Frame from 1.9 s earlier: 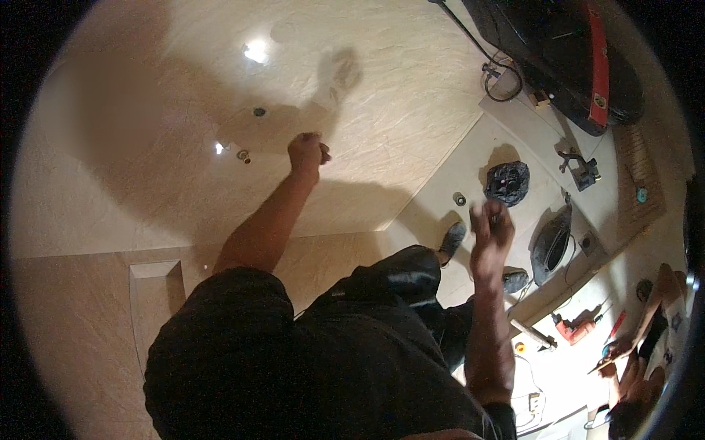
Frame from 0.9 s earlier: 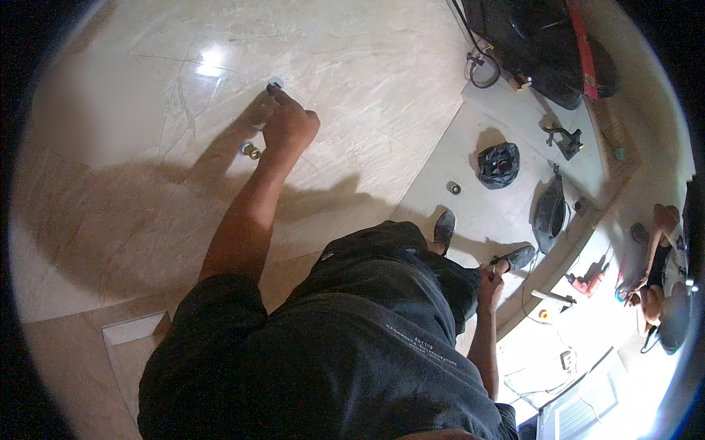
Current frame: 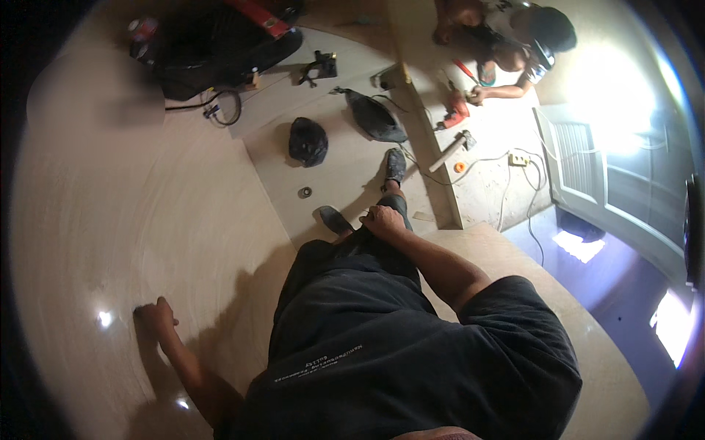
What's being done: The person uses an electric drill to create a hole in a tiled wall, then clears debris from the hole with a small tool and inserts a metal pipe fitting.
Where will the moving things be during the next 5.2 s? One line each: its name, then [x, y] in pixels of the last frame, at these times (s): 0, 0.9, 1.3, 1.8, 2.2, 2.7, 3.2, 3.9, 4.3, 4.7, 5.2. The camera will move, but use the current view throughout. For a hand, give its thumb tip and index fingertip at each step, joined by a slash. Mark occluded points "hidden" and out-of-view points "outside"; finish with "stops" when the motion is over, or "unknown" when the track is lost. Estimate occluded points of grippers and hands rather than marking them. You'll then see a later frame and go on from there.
orange-red electric drill: [456, 108] [456, 108] [456, 108] [456, 108] [456, 108] [456, 108] [456, 108] [456, 108] [469, 110] [484, 104] [571, 63]
small metal hand tool: hidden [428, 177] [433, 169] [428, 119] [432, 101] [440, 93] stops
left hand: [162, 298]/[157, 307] [160, 288]/[158, 297] [323, 228]/[310, 226] [356, 213]/[340, 199] [354, 210]/[338, 197] [354, 206]/[337, 194] [359, 209]/[342, 197] [353, 211]/[339, 197] [355, 210]/[341, 195] [357, 204]/[341, 193] [362, 193]/[352, 190]
right hand: [365, 219]/[375, 218] [416, 186]/[415, 187] [425, 180]/[425, 183] [424, 128]/[428, 133] [432, 108]/[434, 111] [423, 127]/[428, 129] [395, 217]/[404, 206] [456, 148]/[469, 156] [454, 125]/[465, 135] [468, 122]/[470, 125] [569, 107]/[570, 101]

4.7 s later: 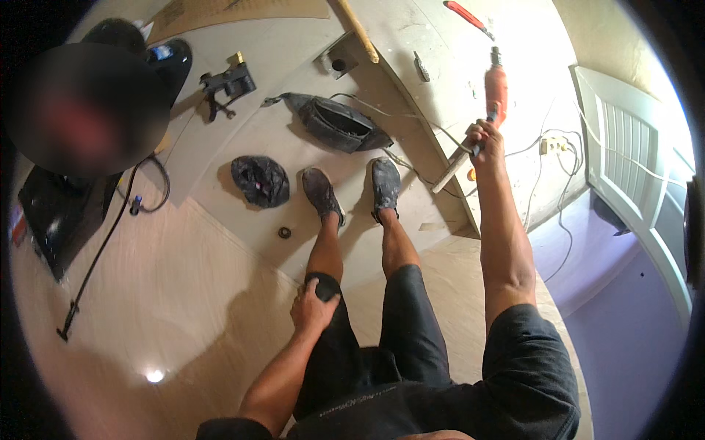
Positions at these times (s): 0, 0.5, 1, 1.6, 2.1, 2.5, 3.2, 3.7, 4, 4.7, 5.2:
orange-red electric drill: [496, 92] hidden outside outside outside outside outside outside outside outside outside
left hand: [331, 302]/[308, 286] [331, 305]/[318, 293] outside outside outside outside outside outside outside outside outside
right hand: [467, 117]/[471, 119] [671, 211]/[675, 194] outside outside outside outside outside outside outside outside outside

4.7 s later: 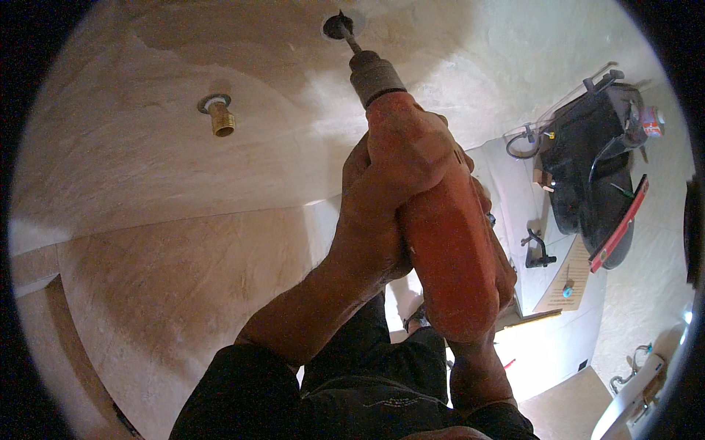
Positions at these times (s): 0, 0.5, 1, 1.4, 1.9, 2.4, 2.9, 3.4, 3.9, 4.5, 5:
orange-red electric drill: [441, 220] [407, 218] [410, 199] [396, 206] [415, 205] [418, 216] [414, 226] [420, 228] [406, 225] [405, 222] [401, 207]
left hand: [437, 153]/[440, 123] [380, 140]/[424, 117] [394, 116]/[419, 108] [375, 138]/[416, 124] [363, 111]/[429, 110] [403, 154]/[426, 131] [406, 161]/[425, 137] [388, 151]/[440, 139] [376, 157]/[432, 155] [398, 159]/[423, 138] [369, 118]/[419, 128]
right hand: [440, 252]/[454, 239] [415, 252]/[435, 234] [397, 243]/[426, 211] [391, 250]/[422, 225] [407, 257]/[439, 230] [409, 254]/[434, 231] [419, 258]/[440, 237] [415, 278]/[455, 244] [409, 270]/[435, 241] [396, 263]/[425, 239] [387, 262]/[422, 241]

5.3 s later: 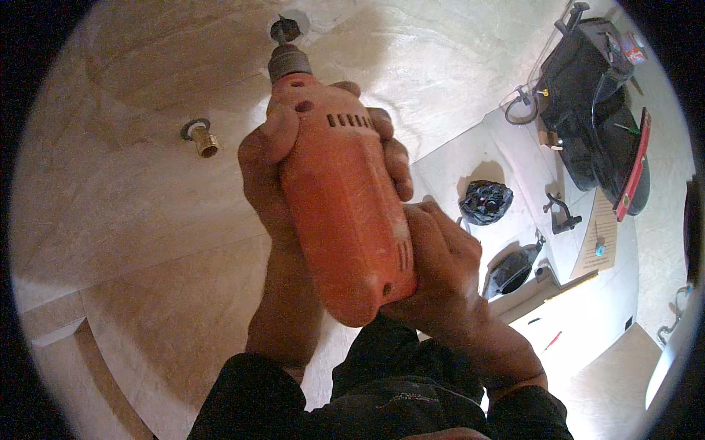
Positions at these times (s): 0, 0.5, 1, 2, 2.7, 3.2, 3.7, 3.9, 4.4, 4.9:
orange-red electric drill: [339, 192] [394, 180] [378, 196] [393, 209] [387, 207] [385, 209] [385, 209] [384, 208] [378, 208] [393, 193]
left hand: [260, 112]/[354, 90] [338, 92]/[397, 101] [291, 122]/[384, 90] [304, 123]/[391, 102] [307, 124]/[388, 102] [309, 130]/[386, 108] [340, 124]/[392, 105] [336, 124]/[390, 105] [323, 105]/[387, 95] [339, 95]/[396, 112]
right hand: [365, 262]/[397, 217] [396, 244]/[418, 201] [404, 258]/[422, 215] [413, 263]/[430, 219] [400, 260]/[422, 219] [395, 261]/[419, 226] [397, 255]/[417, 223] [395, 257]/[416, 222] [403, 250]/[423, 218] [395, 256]/[418, 211]

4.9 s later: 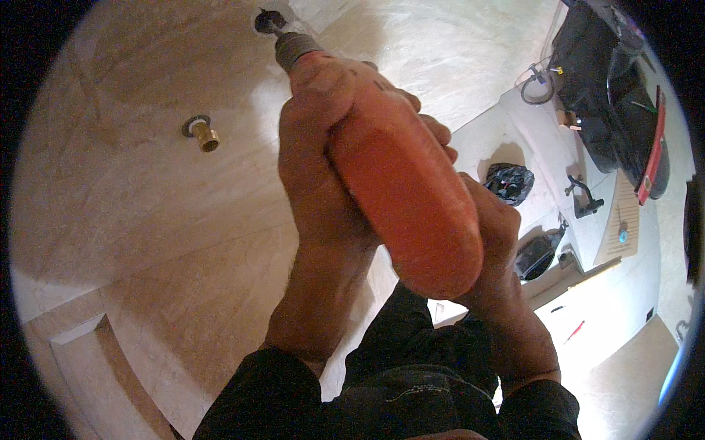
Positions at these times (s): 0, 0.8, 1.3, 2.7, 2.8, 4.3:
orange-red electric drill: [393, 170] [367, 190] [371, 194] [378, 186] [379, 187] [389, 151]
left hand: [320, 72]/[388, 86] [251, 116]/[372, 69] [263, 115]/[379, 78] [273, 72]/[351, 62] [268, 77]/[352, 62] [307, 60]/[379, 74]
right hand: [403, 238]/[425, 190] [408, 249]/[422, 210] [407, 253]/[424, 208] [427, 234]/[443, 201] [426, 235]/[443, 202] [415, 215]/[424, 185]

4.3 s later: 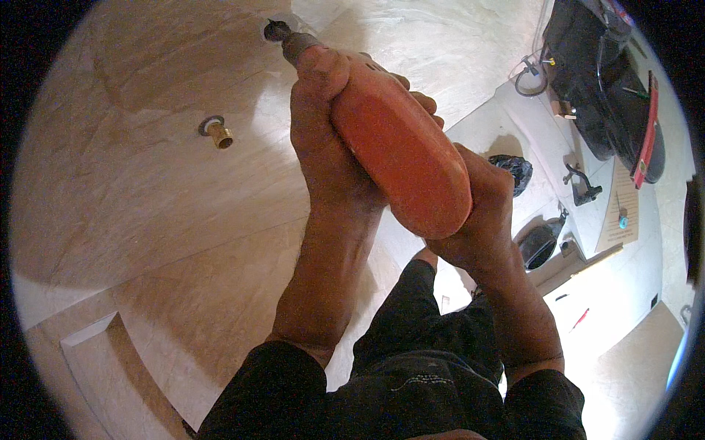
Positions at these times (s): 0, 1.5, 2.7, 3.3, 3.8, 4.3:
orange-red electric drill: [391, 137] [371, 149] [509, 272] [443, 227] [362, 160] [361, 169]
left hand: [319, 61]/[379, 72] [287, 66]/[363, 68] [534, 257]/[518, 234] [427, 152]/[442, 154] [312, 72]/[352, 87] [339, 66]/[359, 85]
right hand: [416, 197]/[423, 168] [406, 218]/[426, 175] [484, 309]/[498, 290] [448, 271]/[458, 241] [389, 216]/[395, 174] [378, 218]/[388, 182]

